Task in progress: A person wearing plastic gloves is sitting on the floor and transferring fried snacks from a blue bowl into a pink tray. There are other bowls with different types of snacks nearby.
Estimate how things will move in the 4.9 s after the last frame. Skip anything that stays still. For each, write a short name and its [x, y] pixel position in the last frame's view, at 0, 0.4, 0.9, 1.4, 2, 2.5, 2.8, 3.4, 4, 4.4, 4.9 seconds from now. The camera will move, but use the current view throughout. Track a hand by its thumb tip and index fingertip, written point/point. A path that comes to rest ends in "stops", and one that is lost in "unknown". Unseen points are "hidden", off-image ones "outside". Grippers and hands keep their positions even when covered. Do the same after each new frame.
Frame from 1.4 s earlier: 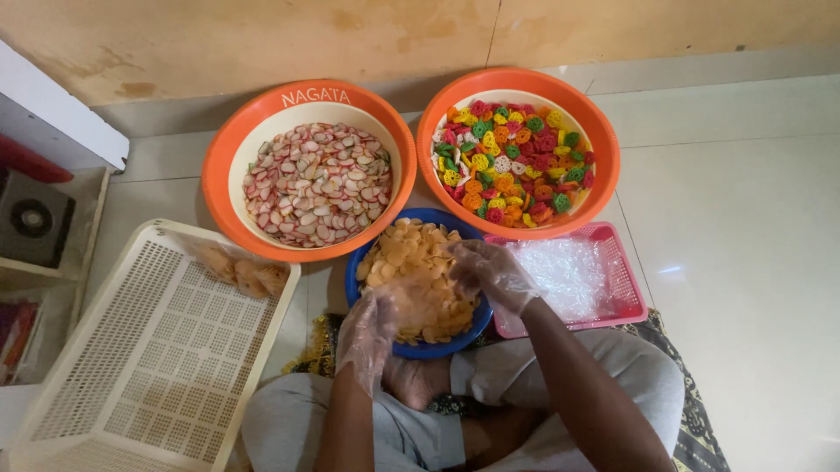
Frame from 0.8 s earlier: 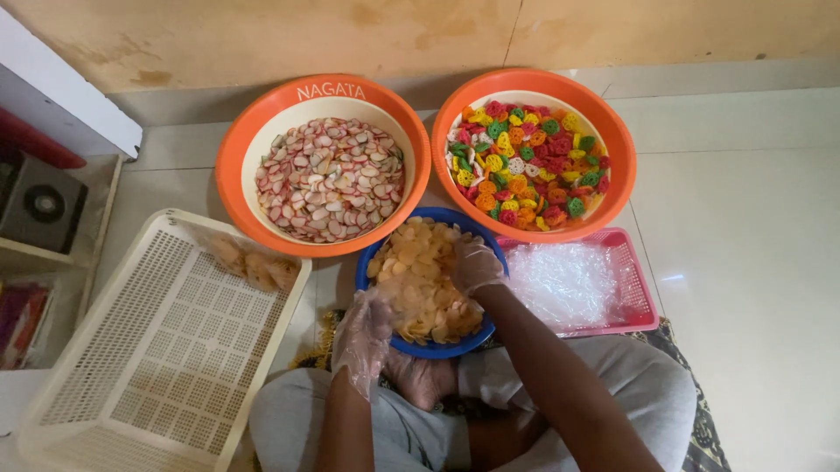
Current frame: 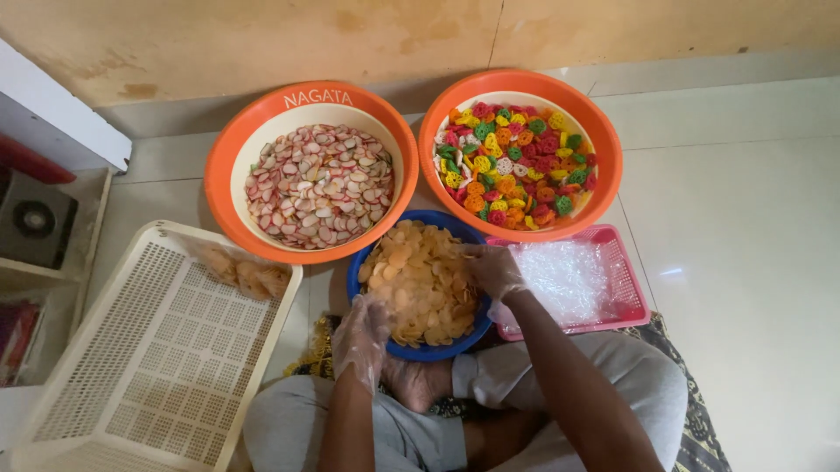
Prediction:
left hand: [357, 301]/[362, 294] [368, 296]/[375, 298] [372, 296]/[387, 295] [375, 291]/[391, 293] [370, 290]/[385, 295] [365, 292]/[380, 286] [364, 291]/[380, 289] [372, 296]/[388, 295] [382, 305]/[399, 296] [368, 300]/[385, 288] [365, 293]/[382, 294]
right hand: [458, 262]/[460, 253] [444, 282]/[445, 266] [423, 289]/[424, 277] [439, 281]/[435, 277] [451, 258]/[450, 250] [458, 284]/[468, 286] [459, 284]/[461, 288] [462, 247]/[467, 240] [427, 273]/[424, 255] [460, 237]/[456, 229] [451, 264]/[460, 260]

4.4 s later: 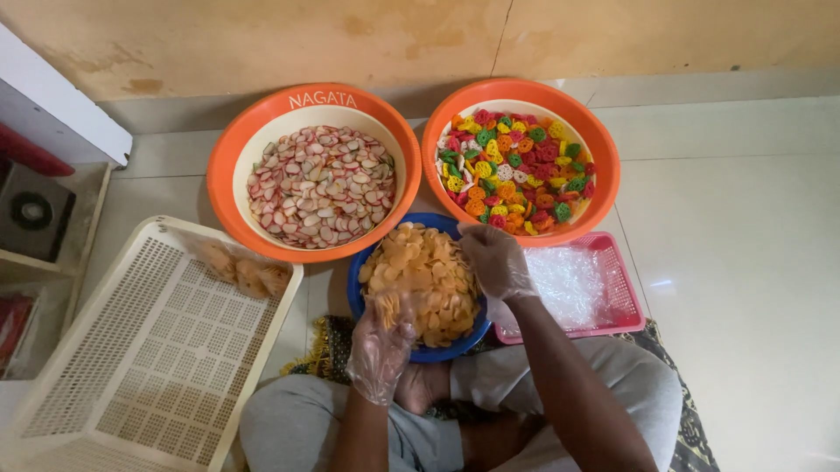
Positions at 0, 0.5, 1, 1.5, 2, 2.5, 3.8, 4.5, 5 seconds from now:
small clear plastic snack bag: [398, 302] [398, 304] [401, 306] [399, 305] [402, 305] [411, 308] stops
left hand: [370, 300]/[387, 289] [367, 293]/[384, 295] [370, 300]/[387, 301] [367, 303]/[392, 294] [376, 306]/[394, 296] [386, 306]/[404, 303] [386, 315]/[393, 306] [392, 313]/[400, 304] [381, 307]/[402, 293]
right hand: [463, 239]/[459, 232] [452, 267]/[461, 263] [466, 266]/[472, 266] [470, 268]/[466, 270] [471, 263]/[458, 258] [448, 303]/[431, 290] [445, 308]/[451, 278] [443, 307]/[447, 285] [461, 284]/[455, 278]

